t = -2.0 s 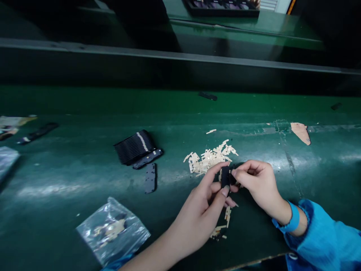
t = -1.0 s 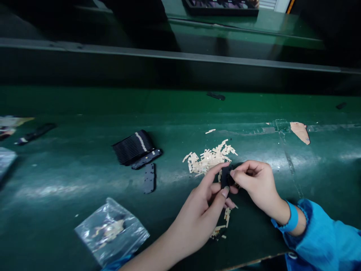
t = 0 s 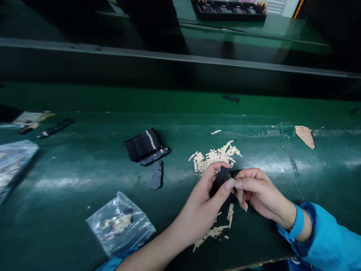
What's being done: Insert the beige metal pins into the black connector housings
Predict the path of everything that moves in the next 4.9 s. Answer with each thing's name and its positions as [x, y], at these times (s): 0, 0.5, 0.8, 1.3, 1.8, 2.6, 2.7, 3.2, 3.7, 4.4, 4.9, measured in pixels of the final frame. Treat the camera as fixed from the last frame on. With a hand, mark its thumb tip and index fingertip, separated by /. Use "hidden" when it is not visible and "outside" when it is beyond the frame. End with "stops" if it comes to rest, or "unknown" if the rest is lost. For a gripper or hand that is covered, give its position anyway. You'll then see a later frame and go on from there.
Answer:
black connector housing: [221, 179] [223, 177] [227, 178] [220, 174] [230, 178] stops
left hand: [233, 179]/[231, 171] [227, 182]/[230, 163] [230, 180]/[236, 172] [227, 184]/[226, 160] [231, 189]/[233, 165] [231, 190]/[235, 167] [230, 191]/[235, 168] [229, 191]/[235, 168] [231, 190]/[234, 168] stops
right hand: [231, 184]/[235, 191] [236, 176]/[237, 178] [236, 176]/[238, 178] [237, 175]/[238, 175] [235, 175]/[238, 180] stops

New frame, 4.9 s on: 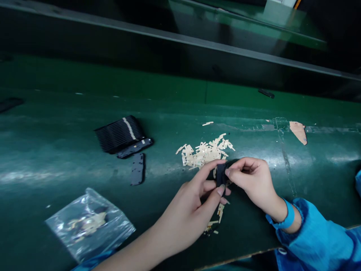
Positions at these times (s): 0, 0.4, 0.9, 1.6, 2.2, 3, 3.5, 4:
right hand: [226, 173]/[229, 175] [226, 171]/[229, 176] [227, 172]/[229, 175] [226, 171]/[228, 175] [225, 175]/[227, 173] [225, 175]/[228, 174] [225, 180]/[227, 172] [223, 176]/[229, 171]

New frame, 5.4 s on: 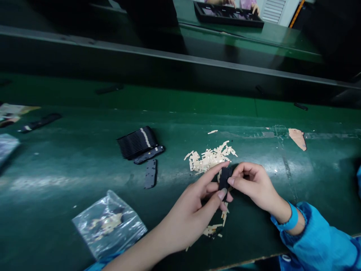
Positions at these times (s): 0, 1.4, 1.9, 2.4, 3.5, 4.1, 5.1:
black connector housing: [225, 180] [228, 184] [228, 185] [230, 185] [226, 178] [244, 104] hidden
left hand: [225, 191]/[227, 164] [222, 188]/[234, 174] [221, 188]/[236, 179] [223, 188]/[238, 183] [218, 180]/[231, 169] [212, 169]/[217, 157] [210, 167]/[218, 171]
right hand: [226, 182]/[233, 183] [228, 188]/[235, 185] [237, 178]/[241, 178] [237, 175]/[242, 179] [229, 180]/[236, 183] [239, 134]/[243, 138] [219, 171]/[219, 177]

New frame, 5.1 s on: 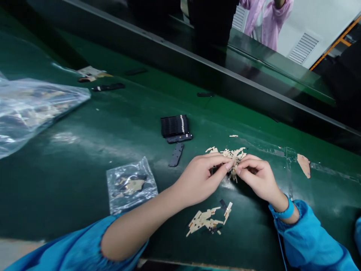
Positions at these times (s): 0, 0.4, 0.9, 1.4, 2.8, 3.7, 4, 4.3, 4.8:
left hand: [231, 164]/[235, 170] [226, 167]/[237, 168] [227, 168]/[235, 169] [224, 166]/[223, 173] [228, 172]/[232, 176] [234, 175]/[233, 185] [238, 176]/[239, 184] [239, 175]/[239, 185] [240, 168]/[235, 173]
right hand: [236, 170]/[235, 175] [234, 170]/[231, 174] [235, 169]/[232, 173] [241, 172]/[241, 178] [242, 170]/[239, 178] [237, 169]/[236, 169] [239, 165]/[241, 163] [238, 167]/[241, 168] [237, 169]/[239, 172]

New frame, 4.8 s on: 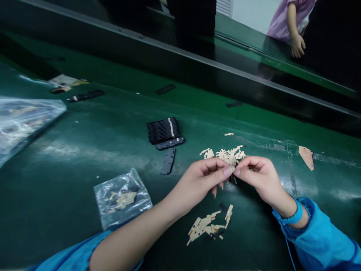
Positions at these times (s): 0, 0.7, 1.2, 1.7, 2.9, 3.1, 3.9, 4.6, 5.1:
black connector housing: [168, 161] [168, 161] [168, 162] [224, 168] [225, 165] [227, 167] stops
left hand: [236, 171]/[232, 176] [217, 160]/[210, 171] [171, 162]/[158, 172] [228, 167]/[228, 153] [229, 171]/[228, 150] [231, 175]/[232, 155] stops
right hand: [233, 171]/[236, 174] [229, 174]/[233, 177] [230, 174]/[230, 177] [234, 165]/[234, 169] [235, 163]/[236, 169] [235, 163]/[235, 169] [235, 165]/[236, 170] stops

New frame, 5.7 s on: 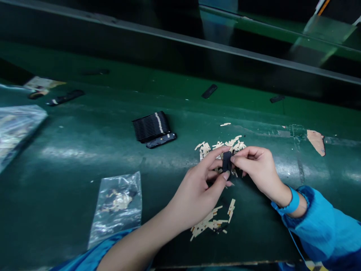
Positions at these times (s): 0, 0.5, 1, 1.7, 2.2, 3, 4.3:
left hand: [229, 173]/[232, 149] [228, 173]/[229, 149] [228, 173]/[230, 148] [228, 173]/[232, 149] [226, 163]/[230, 142] [224, 163]/[233, 148] [218, 160]/[221, 136]
right hand: [231, 160]/[233, 163] [230, 162]/[233, 161] [233, 164]/[233, 160] [226, 161]/[235, 162] [226, 162]/[232, 165] [231, 164]/[238, 160] [232, 159]/[232, 152]

